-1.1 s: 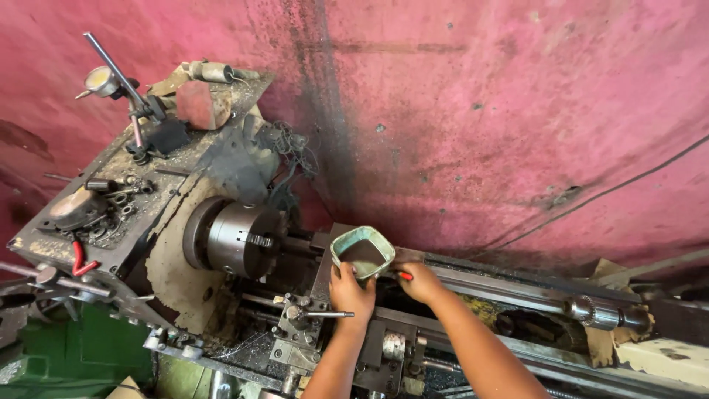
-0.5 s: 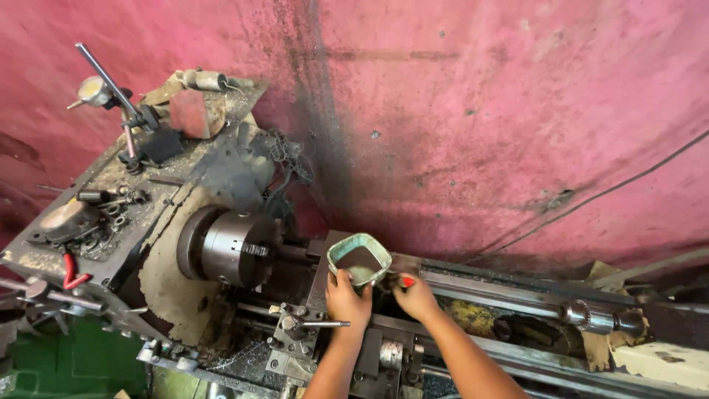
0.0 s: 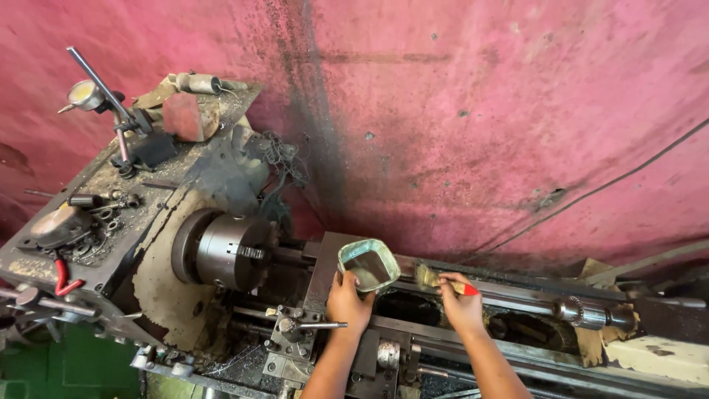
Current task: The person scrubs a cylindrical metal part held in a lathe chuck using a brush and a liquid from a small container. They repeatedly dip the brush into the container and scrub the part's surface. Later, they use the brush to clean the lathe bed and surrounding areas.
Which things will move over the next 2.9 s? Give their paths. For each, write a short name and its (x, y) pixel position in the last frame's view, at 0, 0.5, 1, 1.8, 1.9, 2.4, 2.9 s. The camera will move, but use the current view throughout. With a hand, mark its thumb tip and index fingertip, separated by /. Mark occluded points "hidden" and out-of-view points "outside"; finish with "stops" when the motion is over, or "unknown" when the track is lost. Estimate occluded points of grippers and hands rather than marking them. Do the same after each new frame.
red-tipped paintbrush: (445, 283) (405, 271) (428, 263) (407, 274) (407, 274) (422, 283) (437, 282)
left hand: (372, 292)/(357, 284) (375, 297)/(361, 288) (373, 296)/(358, 285) (366, 288)/(349, 282) (365, 289)/(347, 283) (373, 289)/(354, 285) (387, 298)/(362, 296)
right hand: (444, 281)/(439, 277) (399, 272)/(395, 267) (422, 264)/(420, 257) (402, 277)/(396, 270) (401, 279)/(399, 269) (419, 289)/(416, 281) (434, 285)/(430, 280)

